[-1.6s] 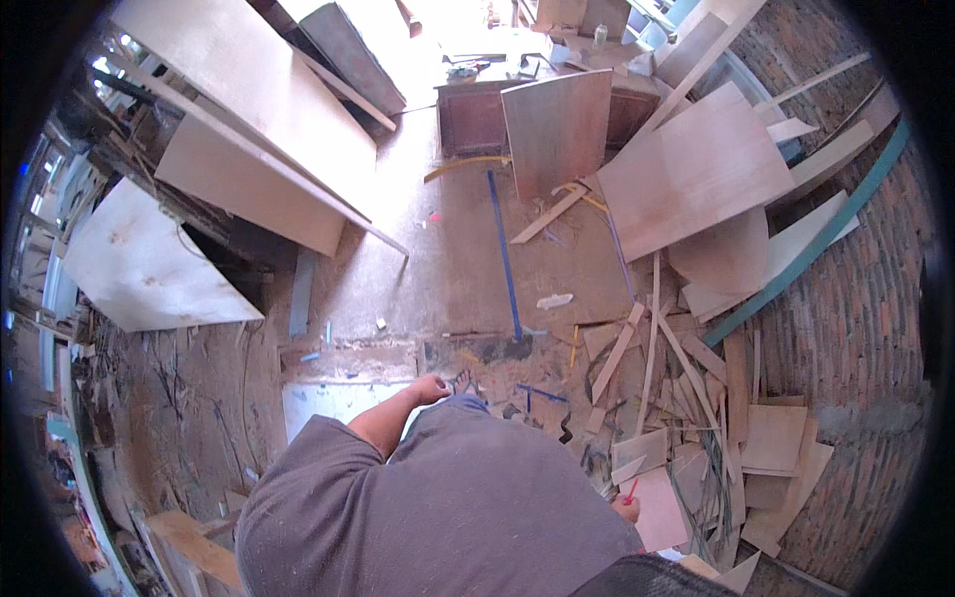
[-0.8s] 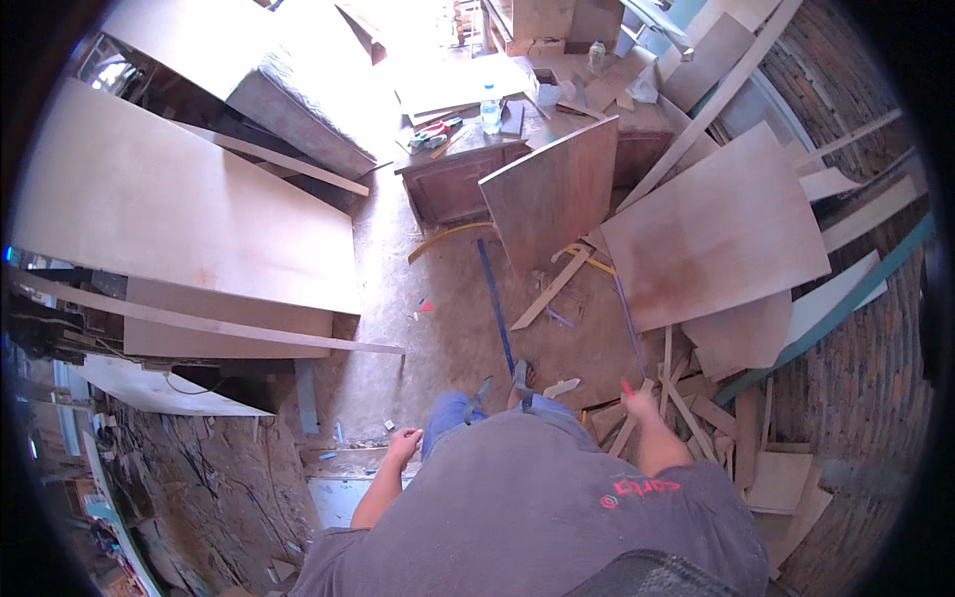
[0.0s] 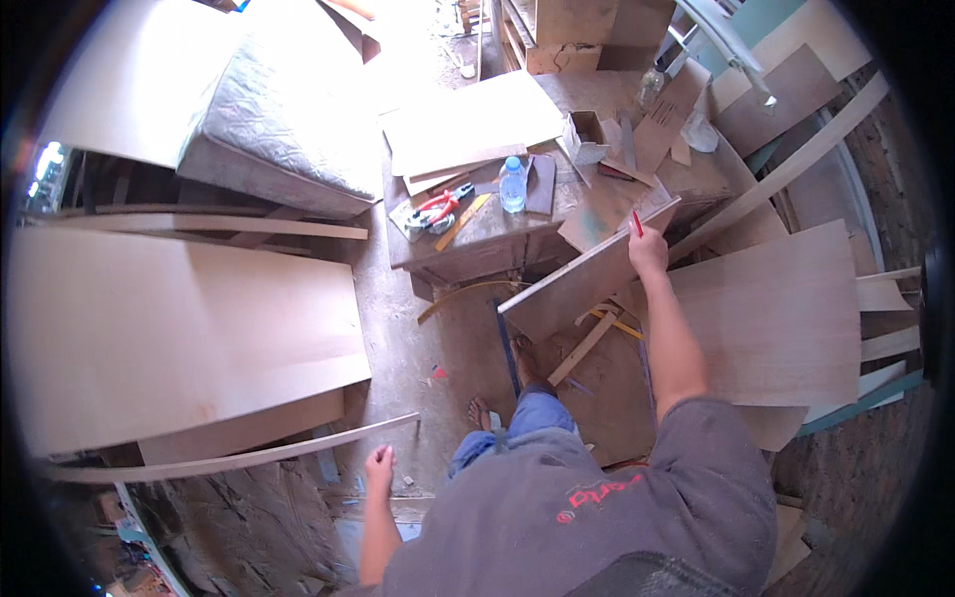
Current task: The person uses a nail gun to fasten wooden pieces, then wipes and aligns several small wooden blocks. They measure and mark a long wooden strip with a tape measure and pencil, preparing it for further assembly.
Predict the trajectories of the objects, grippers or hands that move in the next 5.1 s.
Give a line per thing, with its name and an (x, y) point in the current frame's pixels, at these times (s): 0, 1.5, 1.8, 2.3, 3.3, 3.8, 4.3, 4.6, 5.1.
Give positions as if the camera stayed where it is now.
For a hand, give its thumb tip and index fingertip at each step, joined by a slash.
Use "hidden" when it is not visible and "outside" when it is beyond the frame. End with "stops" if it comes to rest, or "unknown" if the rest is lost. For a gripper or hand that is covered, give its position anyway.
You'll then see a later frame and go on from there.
red pencil: (637, 224) (642, 120) (585, 118) (306, 436) outside outside outside outside outside
try square with red handle: (627, 146) (623, 155) (560, 131) (326, 473) outside outside outside outside outside
left hand: (393, 449)/(390, 447) (448, 451)/(442, 452) (461, 466)/(458, 467) (479, 541)/(485, 538) outside outside outside outside outside
right hand: (631, 226)/(634, 231) (633, 122)/(631, 120) (574, 128)/(574, 116) (321, 449)/(301, 435) outside outside outside outside outside

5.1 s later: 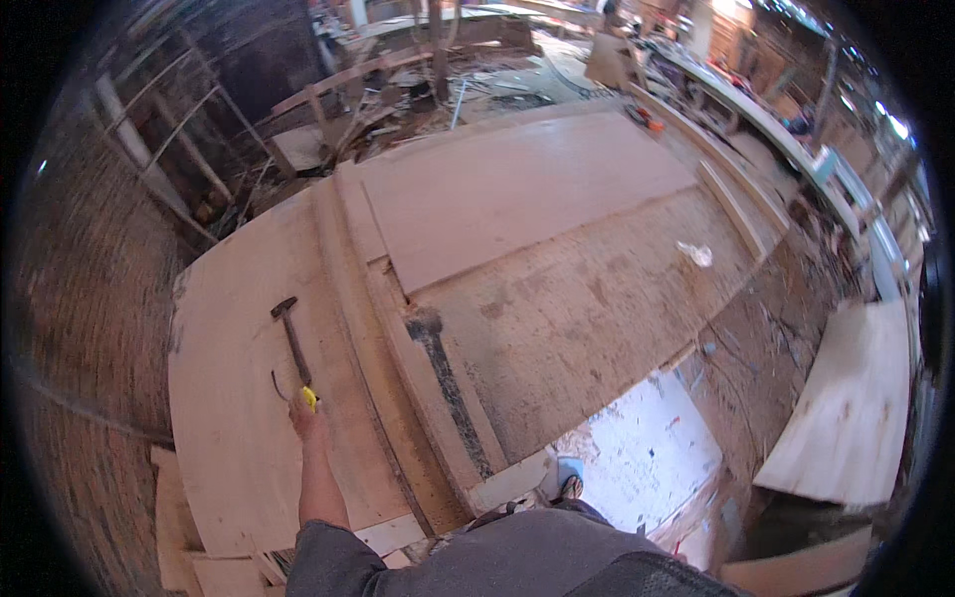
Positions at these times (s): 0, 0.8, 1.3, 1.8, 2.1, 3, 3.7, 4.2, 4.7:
red pencil: (676, 551) (700, 539) (741, 507) hidden hidden hidden (812, 209) (743, 149) (705, 124)
try square with red handle: (672, 480) (666, 542) (716, 501) hidden hidden hidden (819, 199) (739, 158) (716, 143)
yellow tape measure: (309, 397) (505, 335) (770, 329) (815, 311) (820, 298) (813, 218) (784, 180) (757, 158) (748, 154)
left hand: (323, 402)/(297, 389) (514, 326)/(487, 320) (762, 315)/(762, 325) (809, 306)/(810, 319) (815, 296)/(817, 306) (810, 213)/(810, 215) (779, 175)/(778, 176) (750, 153)/(749, 154) (741, 156)/(739, 157)
right hand: (663, 544)/(668, 547) (692, 544)/(691, 548) (735, 509)/(733, 512) (744, 500)/(738, 505) (786, 450)/(782, 454) (817, 324)/(817, 328) (814, 212)/(815, 214) (745, 156)/(743, 155) (710, 129)/(707, 129)

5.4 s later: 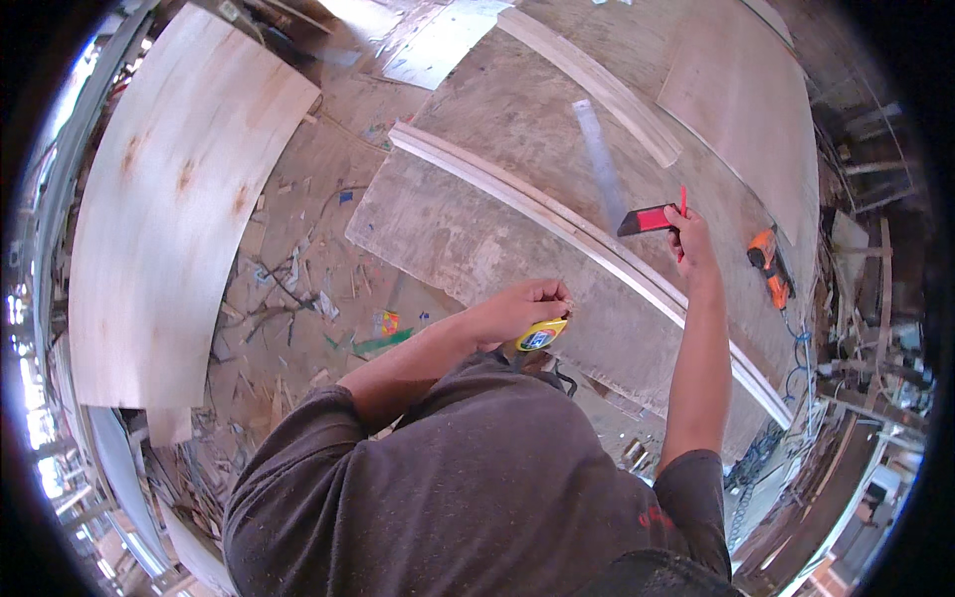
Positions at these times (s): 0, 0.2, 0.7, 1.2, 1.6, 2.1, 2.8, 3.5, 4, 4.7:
red pencil: (683, 201) (704, 208) (615, 263) (741, 318) (724, 321) (724, 322) (724, 321) (729, 335) (752, 363) (748, 353)
yellow tape measure: (540, 334) (551, 322) (595, 281) (736, 335) (719, 336) (713, 339) (711, 337) (719, 351) (746, 372) (738, 365)
left hand: (567, 307)/(568, 312) (568, 286)/(572, 291) (580, 245)/(583, 246) (388, 129)/(396, 139) (396, 132)/(390, 140) (506, 185)/(496, 167) (671, 332)/(690, 302) (666, 340)/(690, 300) stops
right hand: (669, 206)/(668, 211) (678, 208)/(681, 219) (570, 302)/(601, 241) (722, 333)/(726, 318) (709, 331)/(712, 327) (706, 331)/(711, 327) (703, 327)/(709, 325) (712, 342)/(718, 334) (738, 365)/(741, 358) (730, 359)/(736, 353)

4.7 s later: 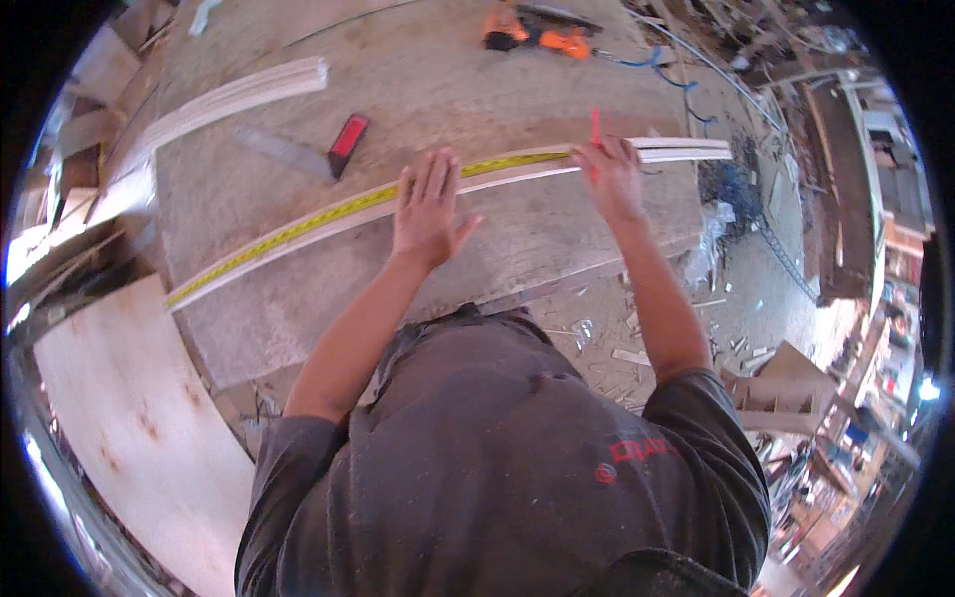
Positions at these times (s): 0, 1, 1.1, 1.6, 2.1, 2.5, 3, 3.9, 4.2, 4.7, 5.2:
red pencil: (595, 134) (742, 140) (740, 140) (739, 143) (619, 123) (561, 126) (564, 125) (688, 130) (733, 137) (725, 138) (723, 137)
yellow tape measure: (591, 158) (746, 154) (746, 155) (744, 153) (617, 150) (553, 159) (554, 160) (689, 147) (741, 154) (724, 149) (724, 148)
left hand: (477, 216)/(453, 159) (456, 227)/(441, 163) (454, 227)/(441, 163) (461, 227)/(444, 165) (473, 223)/(452, 161) (481, 223)/(459, 162) (493, 216)/(472, 155) (454, 222)/(436, 163) (440, 222)/(424, 163) (599, 136)/(597, 106) (703, 157)/(705, 132)
right hand: (581, 158)/(581, 147) (726, 151)/(728, 151) (725, 151)/(727, 152) (724, 151)/(728, 151) (605, 148)/(610, 137) (546, 162)/(550, 149) (553, 155)/(553, 144) (674, 145)/(677, 141) (720, 148)/(721, 145) (715, 149)/(716, 145) (716, 146)/(714, 143)

